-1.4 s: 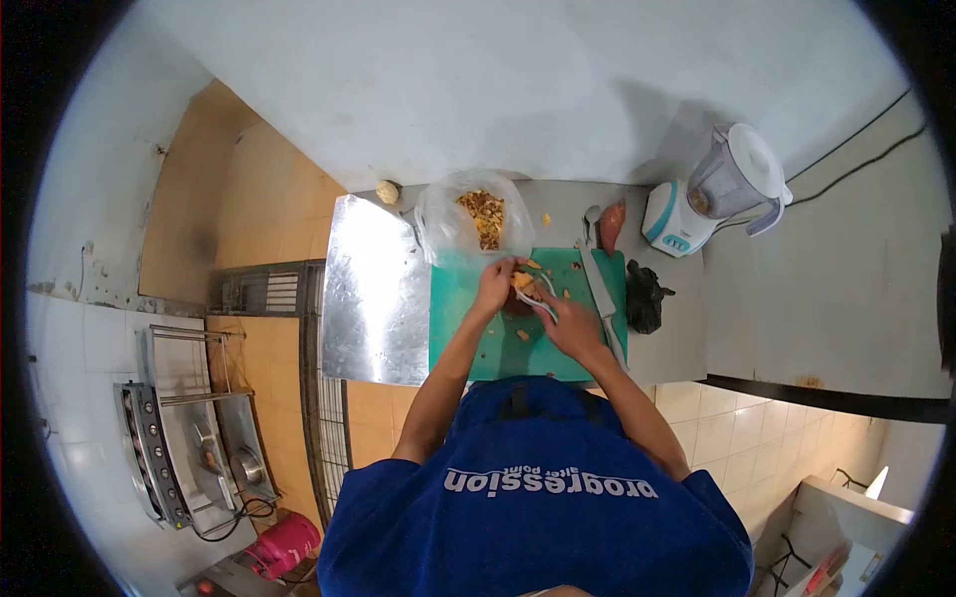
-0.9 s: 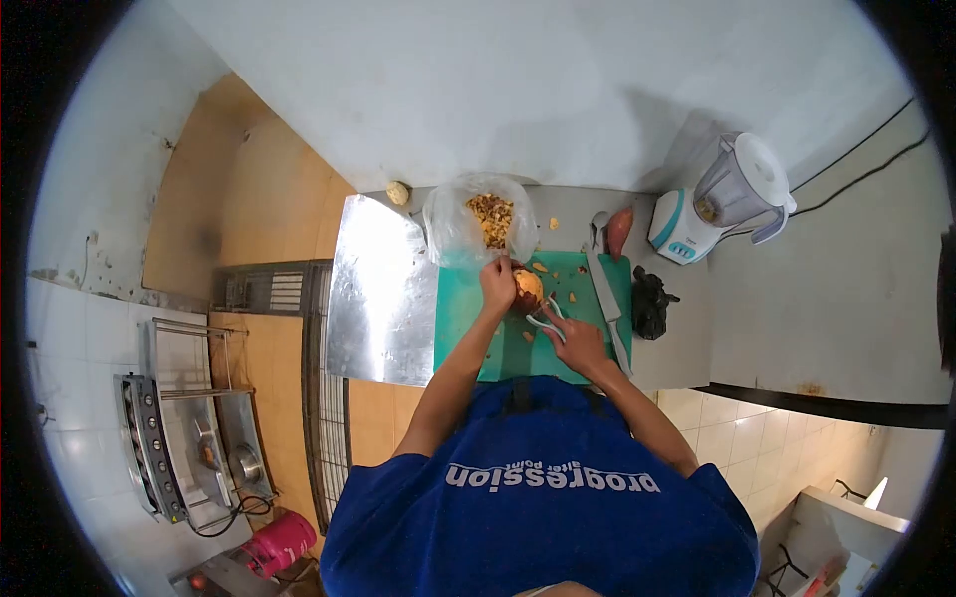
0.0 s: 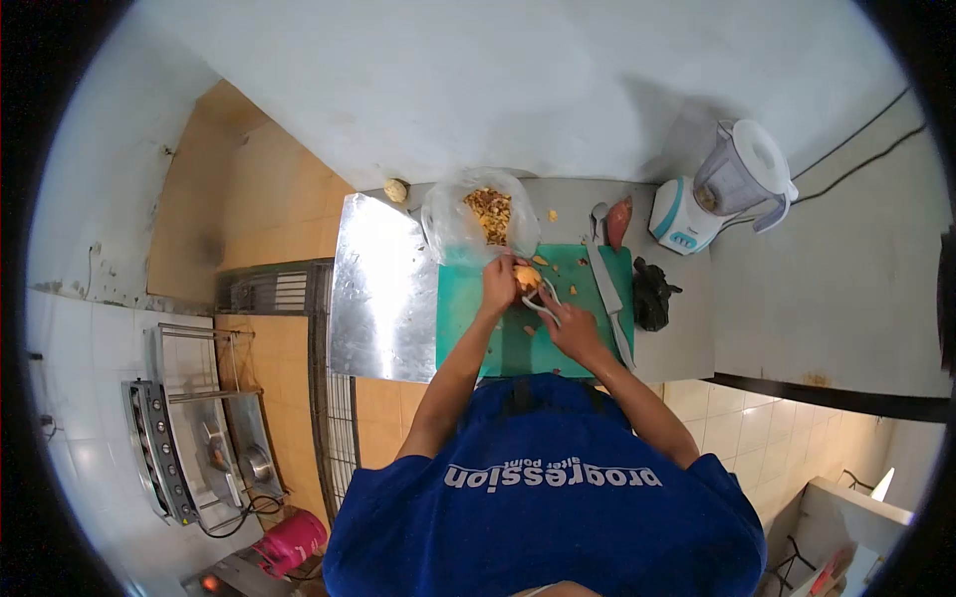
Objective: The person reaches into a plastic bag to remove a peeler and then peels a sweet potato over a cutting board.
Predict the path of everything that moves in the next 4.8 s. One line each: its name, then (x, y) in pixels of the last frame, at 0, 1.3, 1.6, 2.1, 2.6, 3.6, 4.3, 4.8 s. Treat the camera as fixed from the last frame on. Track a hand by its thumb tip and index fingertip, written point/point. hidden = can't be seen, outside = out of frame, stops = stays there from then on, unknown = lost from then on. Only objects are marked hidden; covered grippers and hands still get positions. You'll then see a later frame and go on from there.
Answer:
left hand: (509, 247)/(521, 261) (509, 273)/(518, 268) (515, 239)/(520, 242) (513, 239)/(520, 248) (508, 236)/(517, 248) (508, 235)/(515, 248) (522, 243)/(524, 252) (508, 245)/(524, 254)
right hand: (540, 310)/(538, 286) (538, 312)/(538, 288) (553, 321)/(551, 295) (553, 321)/(552, 297) (556, 325)/(554, 303) (553, 310)/(553, 294) (552, 314)/(554, 293) (549, 317)/(549, 292)

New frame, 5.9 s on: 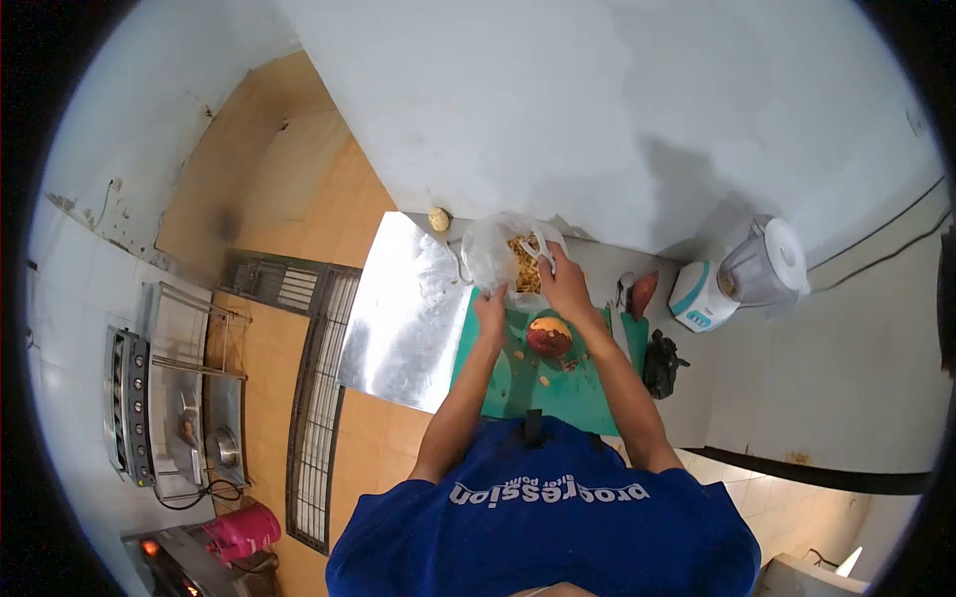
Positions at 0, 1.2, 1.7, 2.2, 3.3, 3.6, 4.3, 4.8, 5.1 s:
white peeler: (544, 249) (544, 264) (552, 265) (551, 264) (575, 286) (558, 290) (583, 360) (570, 350) (571, 352)
clear plastic bag of peels: (511, 260) (513, 265) (513, 264) (513, 264) (520, 271) (521, 271) stops
left hand: (503, 280)/(490, 278) (506, 297)/(491, 287) (500, 295)/(477, 271) (490, 298)/(482, 289) (499, 300)/(489, 291) (509, 307)/(485, 293) (555, 334)/(542, 310) (548, 319)/(546, 308) (548, 322)/(546, 310)
right hand: (539, 257)/(542, 245) (544, 271)/(550, 256) (557, 263)/(550, 267) (557, 266)/(549, 266) (574, 290)/(569, 270) (571, 299)/(566, 276) (578, 365)/(583, 336) (568, 357)/(569, 328) (568, 361)/(576, 327)

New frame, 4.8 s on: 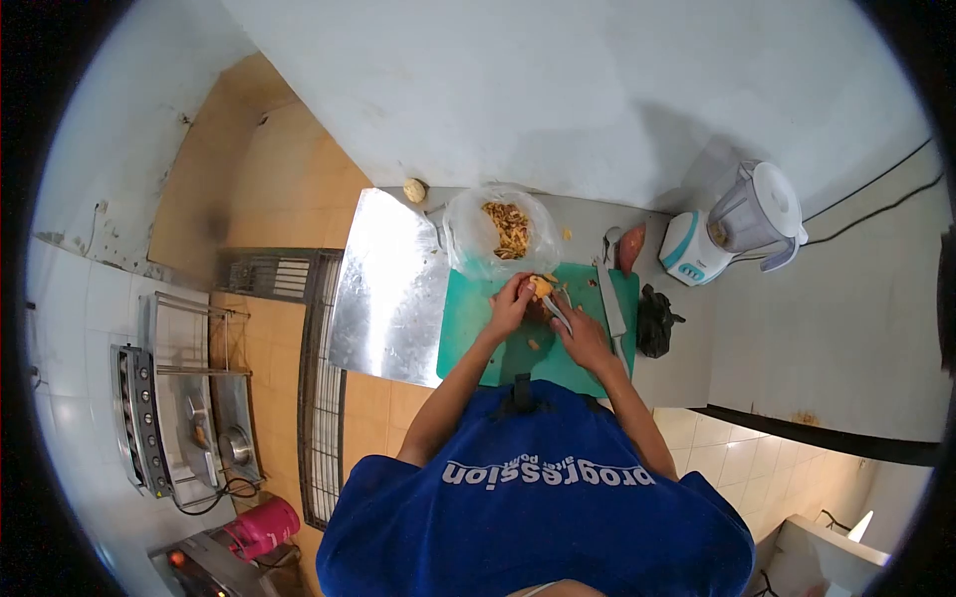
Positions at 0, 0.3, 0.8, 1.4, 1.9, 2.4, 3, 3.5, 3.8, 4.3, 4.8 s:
white peeler: (556, 310) (557, 313) (554, 307) (547, 299) (550, 270) (534, 260) (535, 262) (534, 262) (535, 261) (535, 260) (561, 245)
left hand: (531, 280)/(530, 269) (532, 284)/(529, 271) (546, 285)/(534, 275) (540, 272)/(534, 272) (524, 209)/(510, 212) (527, 229)/(524, 228) (522, 234)/(520, 233) (510, 227)/(513, 227) (517, 231)/(517, 231) (521, 231)/(518, 232) (510, 221)/(500, 215)
right hand: (554, 318)/(554, 288) (555, 322)/(561, 286) (551, 323)/(565, 271) (550, 317)/(561, 266) (547, 275)/(561, 232) (534, 273)/(543, 233) (535, 276)/(543, 235) (538, 273)/(548, 236) (538, 274)/(547, 236) (537, 274)/(550, 237) (557, 255)/(564, 242)

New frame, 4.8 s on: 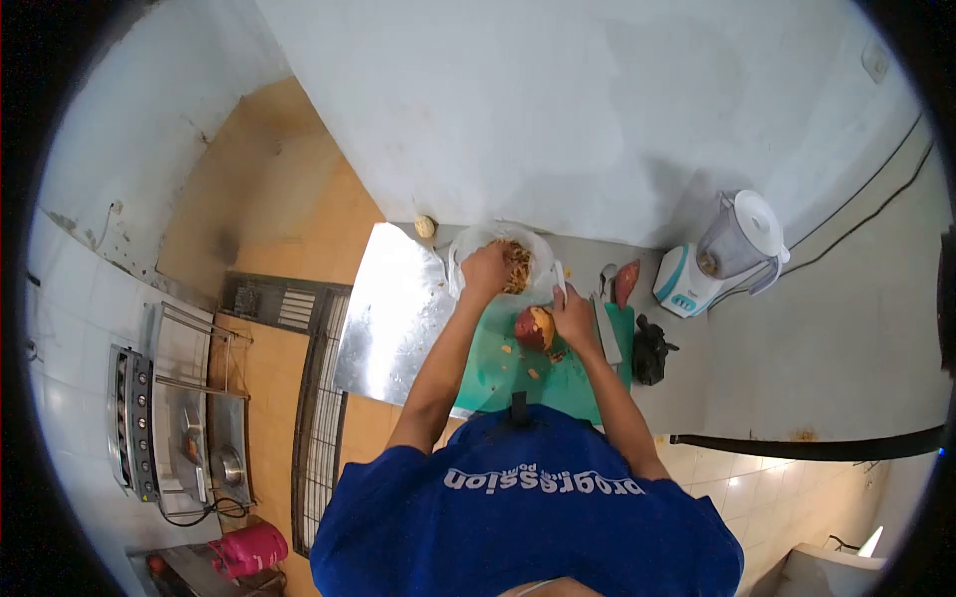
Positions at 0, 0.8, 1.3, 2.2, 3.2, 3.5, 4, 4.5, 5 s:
white peeler: (560, 279) (553, 349) (550, 355) (554, 332) (556, 345) (556, 337) (558, 366) (556, 341) (554, 335)
left hand: (513, 256)/(504, 250) (535, 337)/(533, 331) (533, 344)/(534, 340) (535, 314)/(534, 299) (533, 298)/(542, 305) (532, 297)/(542, 304) stops
right hand: (556, 288)/(563, 277) (555, 348)/(559, 322) (545, 363)/(546, 328) (548, 339)/(550, 313) (553, 353)/(554, 326) (553, 344)/(556, 318) (555, 375)/(555, 351) (551, 347)/(554, 322) (551, 339)/(554, 314)

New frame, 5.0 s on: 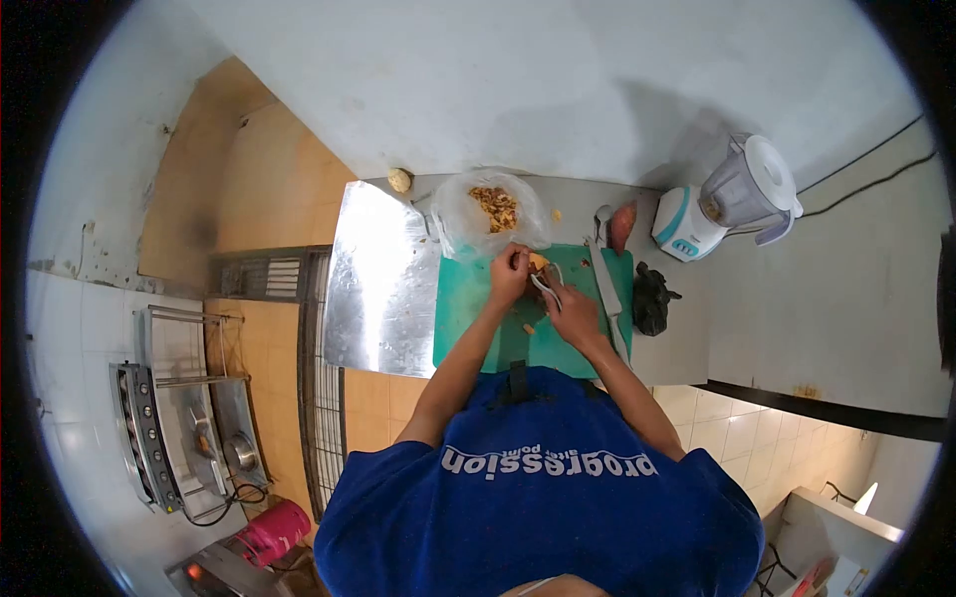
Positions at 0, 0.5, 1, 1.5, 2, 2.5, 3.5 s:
white peeler: (548, 288) (560, 293) (558, 315) (555, 320) (550, 312) (552, 300) (566, 293)
right hand: (545, 292)/(547, 265) (561, 298)/(562, 273) (555, 324)/(559, 299) (555, 329)/(555, 307) (552, 318)/(552, 295) (550, 306)/(556, 279) (567, 297)/(573, 275)

